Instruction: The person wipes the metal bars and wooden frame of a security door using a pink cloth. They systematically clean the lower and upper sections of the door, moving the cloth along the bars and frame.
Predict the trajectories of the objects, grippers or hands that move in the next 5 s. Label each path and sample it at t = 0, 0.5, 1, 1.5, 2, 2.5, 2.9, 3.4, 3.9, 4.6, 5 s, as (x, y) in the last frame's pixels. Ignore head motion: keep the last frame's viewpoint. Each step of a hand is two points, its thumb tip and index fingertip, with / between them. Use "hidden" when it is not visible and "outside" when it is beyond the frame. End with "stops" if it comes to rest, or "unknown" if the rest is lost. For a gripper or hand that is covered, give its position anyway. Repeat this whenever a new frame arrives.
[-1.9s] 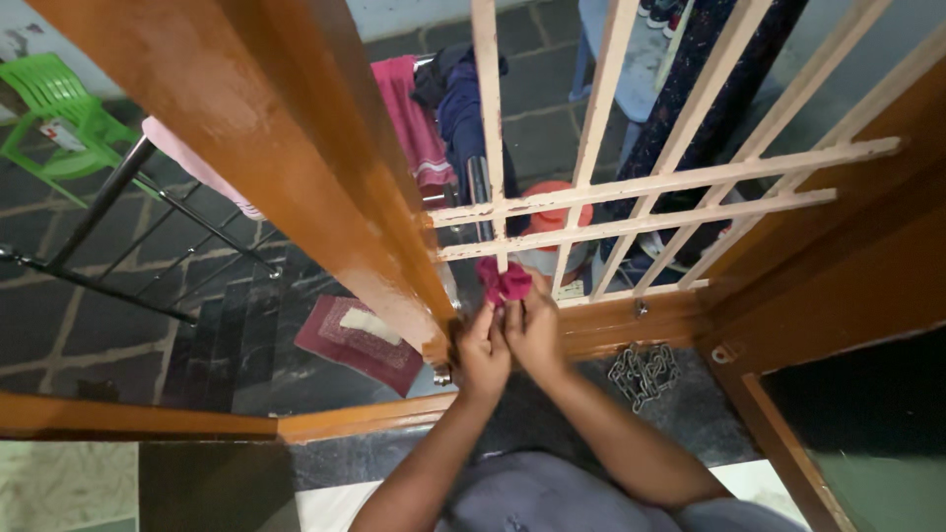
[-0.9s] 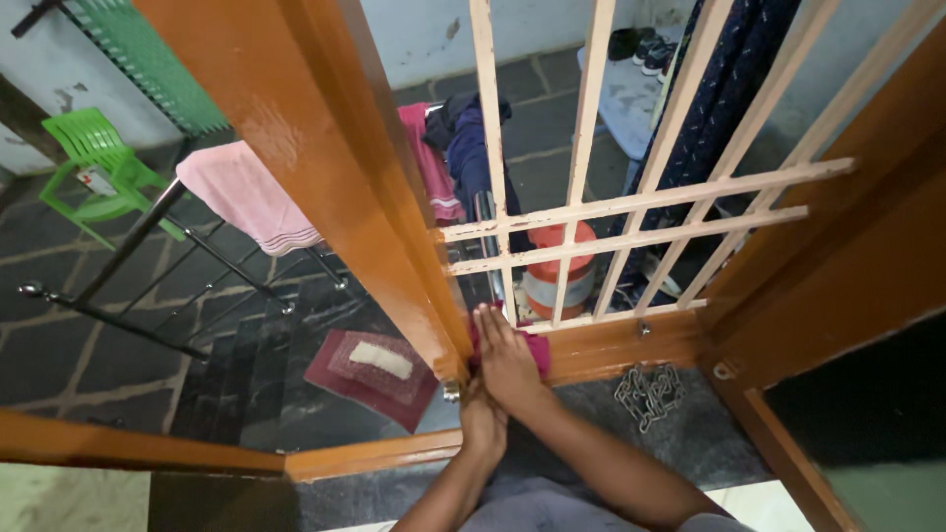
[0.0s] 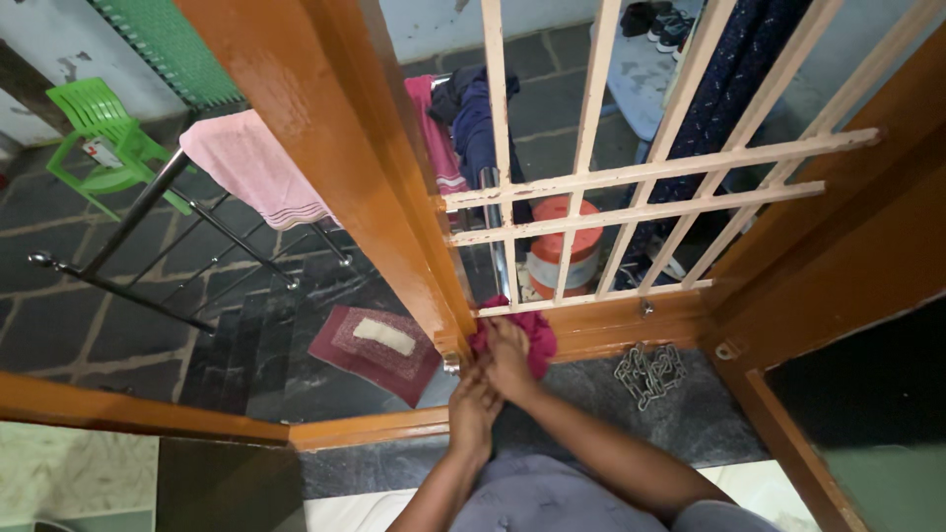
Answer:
pink cleaning cloth: (523, 335) (530, 329) (531, 338) (547, 330) (549, 327) (688, 387) (683, 354) (670, 331) (679, 326) (631, 371) (685, 324)
metal hook latch: (647, 310) (647, 310) (647, 310) (647, 310) (647, 310) (650, 309) (642, 306) (638, 311) (635, 314) (631, 312) (626, 312)
left hand: (486, 387)/(484, 361) (487, 390)/(482, 364) (492, 398)/(491, 383) (499, 380)/(500, 369) (521, 372)/(532, 357) (635, 329)/(646, 296) (624, 323)/(625, 291) (603, 336)/(618, 308) (607, 345)/(616, 314) (589, 328)/(607, 309) (586, 330)/(605, 315)
right hand: (487, 354)/(485, 317) (492, 351)/(492, 310) (532, 367)/(506, 340) (545, 351)/(528, 321) (542, 348)/(532, 323) (697, 412)/(676, 373) (702, 389)/(690, 338) (653, 355)/(656, 320) (678, 357)/(682, 326) (579, 377)/(574, 357) (656, 316)/(664, 296)

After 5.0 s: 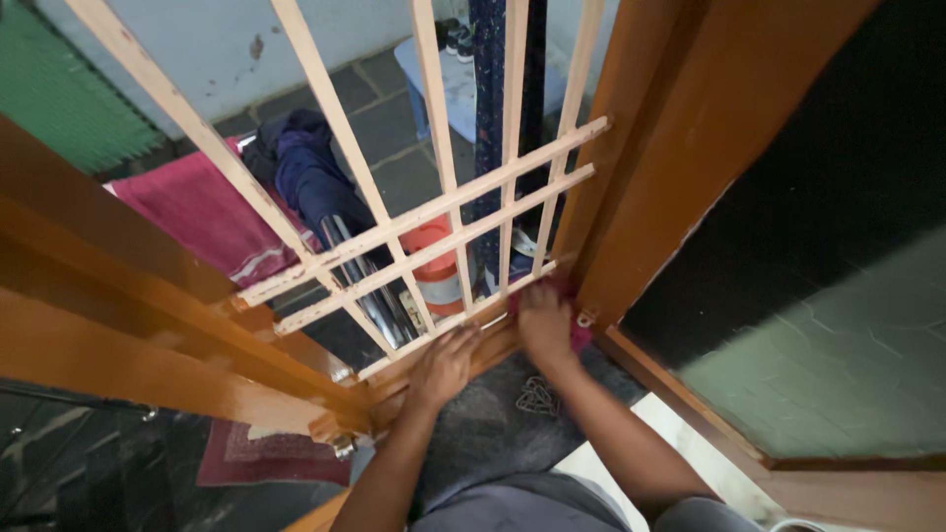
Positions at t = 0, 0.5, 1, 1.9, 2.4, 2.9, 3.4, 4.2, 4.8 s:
pink cleaning cloth: (550, 310) (541, 291) (550, 305) (558, 326) (543, 313) (548, 336) (589, 350) (601, 386) (552, 362)
metal hook latch: (494, 321) (492, 321) (493, 318) (490, 313) (479, 313) (475, 317) (471, 323) (455, 402) (455, 402)
left hand: (466, 351)/(478, 330) (466, 356)/(477, 336) (467, 354)/(476, 337) (468, 355)/(478, 333) (468, 354)/(478, 332) (467, 355)/(477, 336) (467, 353)/(474, 343) (476, 386)/(487, 375) (486, 438)/(497, 427)
right hand: (524, 313)/(525, 292) (526, 302)/(534, 285) (542, 332)/(555, 314) (524, 322)/(556, 307) (521, 336)/(528, 296) (535, 336)/(542, 315) (588, 363)/(589, 335) (608, 386)/(604, 369) (589, 340)/(584, 330)

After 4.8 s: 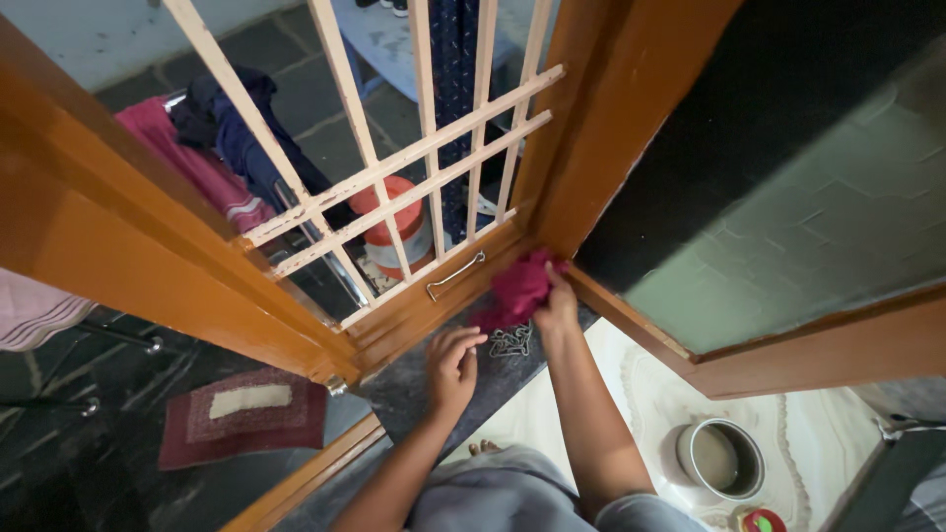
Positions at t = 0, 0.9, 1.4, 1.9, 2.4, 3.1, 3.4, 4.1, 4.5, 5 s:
pink cleaning cloth: (519, 290) (429, 225) (325, 201) (344, 202) (401, 158) (513, 133) (508, 152) (493, 99) outside outside
left hand: (471, 350)/(480, 339) (308, 324)/(329, 290) (214, 273)/(216, 233) (292, 332)/(295, 323) (330, 275)/(277, 235) (378, 222)/(331, 191) (378, 223)/(341, 188) (396, 197)/(332, 144) outside outside
right hand: (550, 265)/(545, 257) (438, 248)/(421, 211) (275, 266)/(242, 235) (323, 241)/(292, 224) (388, 194)/(383, 176) (519, 123)/(535, 98) (546, 97)/(526, 89) (508, 33)/(524, 19) unknown

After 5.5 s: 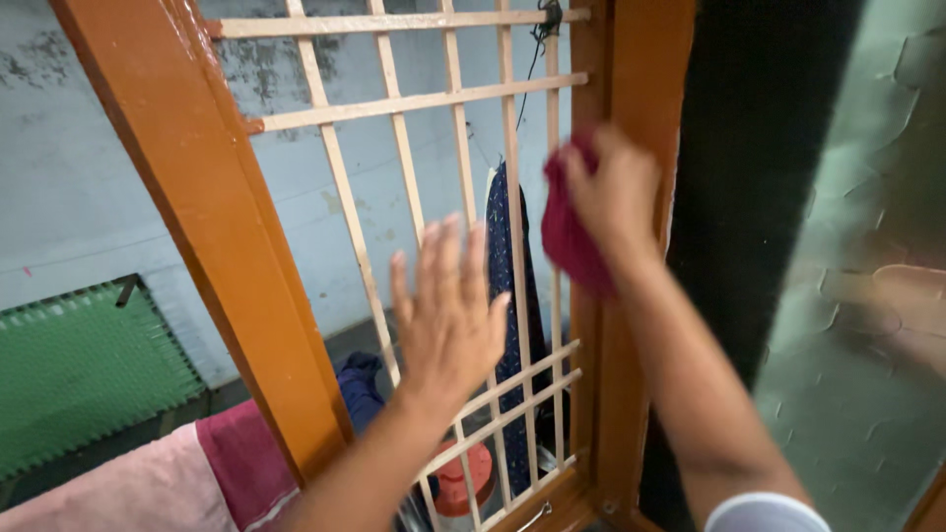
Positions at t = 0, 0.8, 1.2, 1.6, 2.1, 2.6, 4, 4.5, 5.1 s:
pink cleaning cloth: (573, 219) (597, 98) (556, 123) (658, 169) (548, 333) (574, 224) (359, 91) (384, 101) (385, 128)
left hand: (504, 300)/(467, 229) (447, 178)/(460, 101) (425, 158)/(457, 101) (431, 155)/(453, 98) (487, 236)/(490, 182) (545, 218)/(521, 198) (200, 91)/outside (216, 122)/outside (237, 164)/(264, 72)
right hand: (569, 152)/(575, 143) (644, 30)/(637, 8) (547, 71)/(542, 57) (667, 36)/(677, 26) (545, 263)/(537, 260) (601, 118)/(610, 109) (296, 36)/outside (361, 35)/outside (362, 96)/(324, 76)

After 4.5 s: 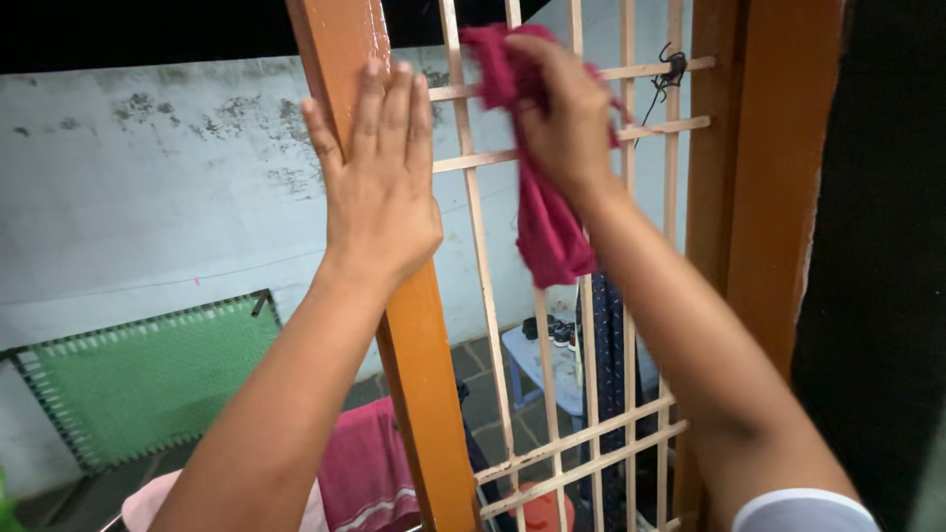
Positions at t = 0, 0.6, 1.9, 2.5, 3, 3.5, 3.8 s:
pink cleaning cloth: (542, 160) (534, 183) (607, 194) (534, 214) (551, 209) (663, 185) (501, 207)
left hand: (403, 176)/(411, 73) (411, 211)/(445, 135) (454, 185)/(453, 141) (444, 194)/(443, 120) (443, 191)/(450, 133) (429, 245)/(439, 167) (432, 240)/(428, 169)
right hand: (529, 102)/(510, 52) (517, 154)/(489, 137) (602, 149)/(584, 136) (540, 207)/(519, 156) (498, 202)/(479, 167) (666, 161)/(661, 124) (477, 184)/(473, 141)

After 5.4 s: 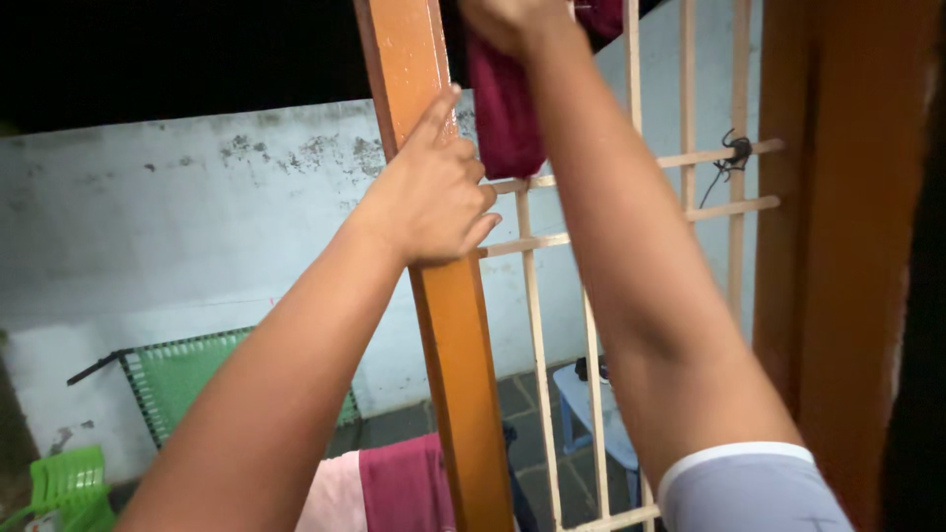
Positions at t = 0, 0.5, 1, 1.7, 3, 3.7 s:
pink cleaning cloth: hidden hidden (492, 139) (506, 141) (588, 128) (539, 119)
left hand: (489, 217)/(457, 208) (484, 197)/(496, 176) (457, 280)/(476, 265) (428, 278)/(417, 222) (476, 192)/(483, 147) (527, 202)/(518, 193)

